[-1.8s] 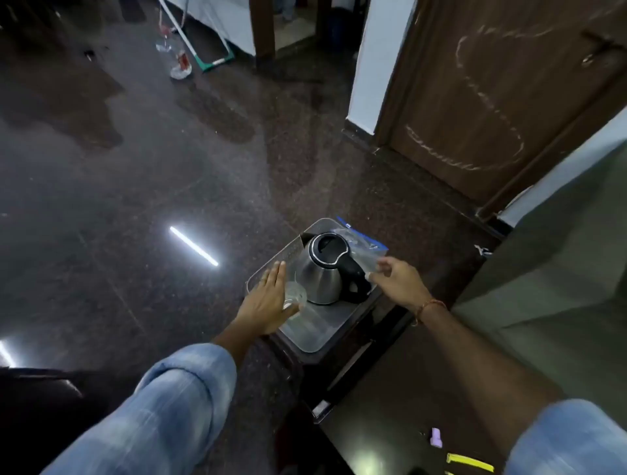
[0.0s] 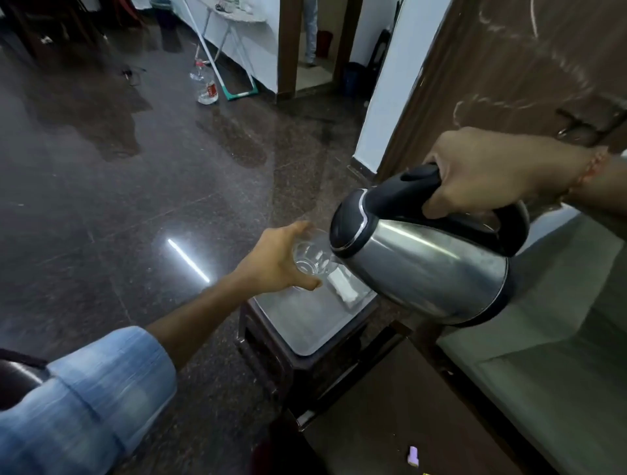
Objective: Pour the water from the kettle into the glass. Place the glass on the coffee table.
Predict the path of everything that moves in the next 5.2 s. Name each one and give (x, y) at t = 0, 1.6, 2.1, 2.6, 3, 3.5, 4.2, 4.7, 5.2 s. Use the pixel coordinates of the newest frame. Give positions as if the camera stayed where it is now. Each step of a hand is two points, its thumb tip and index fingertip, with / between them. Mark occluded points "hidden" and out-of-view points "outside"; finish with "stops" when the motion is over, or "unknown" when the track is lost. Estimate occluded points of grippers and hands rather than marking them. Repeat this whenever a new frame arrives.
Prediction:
steel electric kettle: (421, 257) hidden hidden (419, 260) (369, 278) (318, 282) (318, 291) stops
clear drinking glass: (312, 257) (330, 281) (334, 280) (322, 273) (297, 269) (277, 292) (297, 319) (433, 384) outside
left hand: (322, 285)/(316, 227) (339, 314)/(329, 249) (345, 312)/(332, 251) (336, 301)/(320, 245) (311, 295)/(291, 245) (293, 321)/(275, 274) (308, 350)/(296, 300) (425, 417)/(440, 366) outside

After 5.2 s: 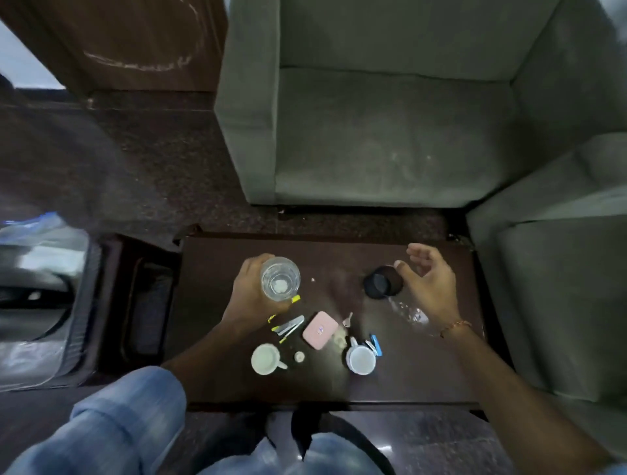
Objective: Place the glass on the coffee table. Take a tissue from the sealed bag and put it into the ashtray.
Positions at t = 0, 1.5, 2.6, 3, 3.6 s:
clear drinking glass: (280, 279) (323, 286) stops
clear zip bag with blue seal: (37, 240) (37, 240) (37, 240) (30, 245) outside
white tissue: (44, 259) (44, 259) (44, 259) (44, 259) outside
left hand: (294, 304)/(280, 264) (306, 300)/(292, 247) outside outside outside
right hand: (396, 262)/(406, 248) (405, 296)/(415, 279) (12, 239)/(9, 234) (27, 232)/(30, 234) outside

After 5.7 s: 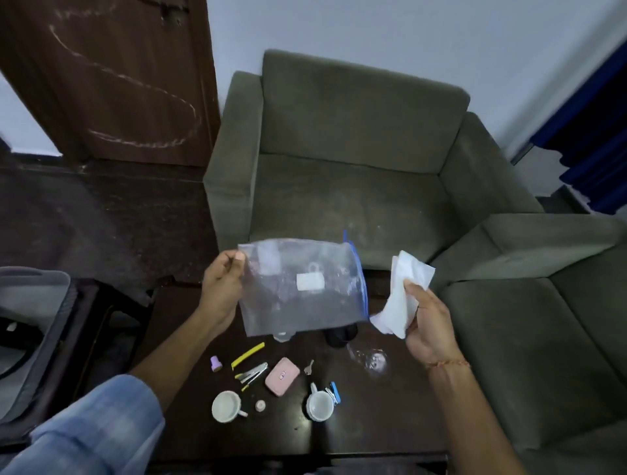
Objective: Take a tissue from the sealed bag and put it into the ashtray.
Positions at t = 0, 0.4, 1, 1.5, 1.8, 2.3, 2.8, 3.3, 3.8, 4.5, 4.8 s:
clear zip bag with blue seal: (302, 286) (291, 273) (284, 291) (286, 294) (285, 285) (269, 313) (259, 322) (326, 354) (398, 369) (385, 373) (387, 371)
white tissue: (404, 294) (375, 332) (350, 331) (344, 327) stops
left hand: (242, 255)/(249, 264) (239, 259)/(251, 262) (245, 283)/(253, 286) (245, 283)/(254, 285) (238, 284)/(244, 287) (230, 291)/(241, 300) (194, 297)/(197, 301) (301, 314)/(312, 313) (368, 347)/(380, 348) (356, 373)/(364, 366) (304, 396)/(310, 384)
right hand: (403, 284)/(398, 278) (381, 332)/(375, 330) (348, 320)/(352, 317) (342, 303)/(348, 304) (312, 304)/(296, 316) (289, 294)/(284, 285) (297, 299)/(295, 297) (349, 365)/(349, 357) (412, 384)/(418, 389) (390, 370)/(390, 365) (385, 370)/(387, 368)

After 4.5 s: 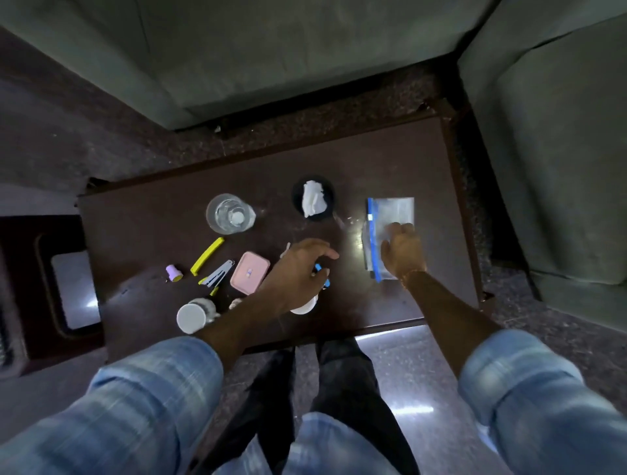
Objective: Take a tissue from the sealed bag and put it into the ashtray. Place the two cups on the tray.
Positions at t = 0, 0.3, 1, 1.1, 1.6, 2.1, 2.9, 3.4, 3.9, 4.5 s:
white cup: (194, 316) (194, 316) (202, 312) (200, 314) (90, 321) outside outside outside outside outside
white cup: (305, 305) (305, 305) (293, 296) (292, 297) (205, 292) outside outside outside outside outside
left hand: (322, 270)/(334, 257) (252, 313)/(259, 297) (192, 330)/(195, 303) (188, 331)/(193, 304) (74, 353)/(70, 312) outside outside outside outside outside
right hand: (391, 238)/(393, 228) (381, 241)/(386, 236) (289, 313)/(293, 281) (285, 316)/(293, 287) (196, 332)/(197, 292) outside outside outside outside outside

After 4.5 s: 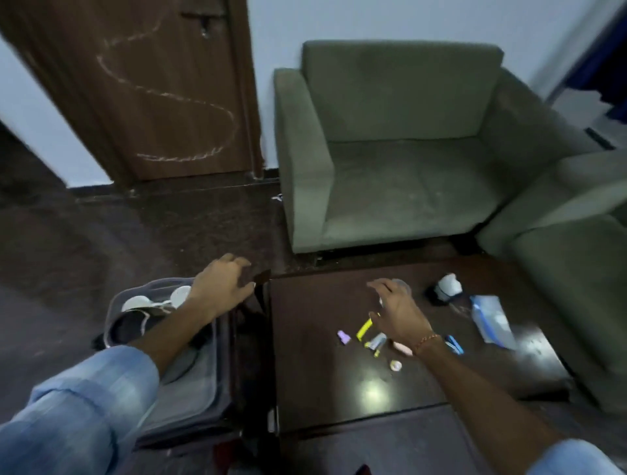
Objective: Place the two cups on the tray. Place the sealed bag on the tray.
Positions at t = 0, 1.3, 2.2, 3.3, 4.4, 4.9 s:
clear zip bag with blue seal: (493, 321) (493, 321) (498, 320) (235, 304) (161, 276) (169, 286)
left hand: (253, 283)/(248, 264) (484, 322)/(478, 312) (489, 348)/(481, 338) (175, 310)/(178, 318) (128, 268)/(128, 278) (142, 285)/(136, 285)
right hand: (373, 318)/(370, 287) (548, 331)/(550, 328) (519, 330)/(522, 337) (256, 283)/(249, 283) (185, 270)/(187, 274) (194, 279)/(197, 276)

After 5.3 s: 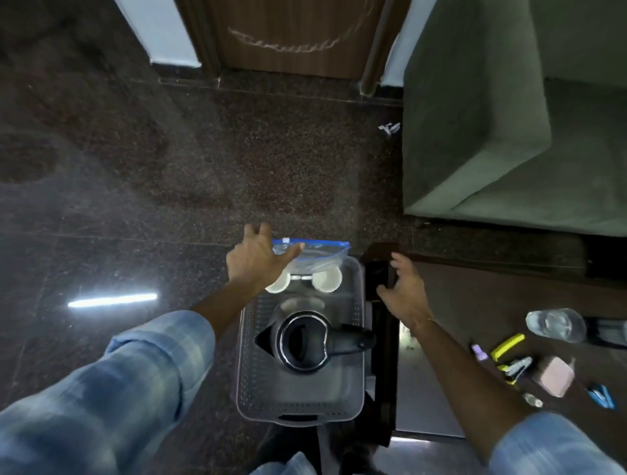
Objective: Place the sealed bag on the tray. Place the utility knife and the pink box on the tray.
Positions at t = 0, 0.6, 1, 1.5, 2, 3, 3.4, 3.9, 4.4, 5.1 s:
yellow utility knife: (507, 346) (507, 346) (507, 346) (507, 346) (513, 342) (516, 351) (451, 380) (298, 405) (288, 372) (286, 367)
small pink box: (555, 376) (555, 376) (555, 376) (555, 376) (552, 374) (565, 370) (504, 369) (370, 393) (326, 383) (323, 377)
left hand: (303, 246)/(268, 237) (561, 363)/(543, 343) outside (594, 413)/(579, 398) (540, 385)/(529, 364) (542, 379)/(528, 364) (490, 426)/(470, 408) (314, 460)/(310, 436) (283, 413)/(283, 391) (262, 395)/(271, 375)
right hand: (379, 285)/(392, 258) outside outside outside (565, 384)/(577, 376) (576, 383)/(587, 363) (536, 417)/(522, 355) (396, 428)/(379, 388) (340, 412)/(323, 374) (336, 398)/(324, 365)

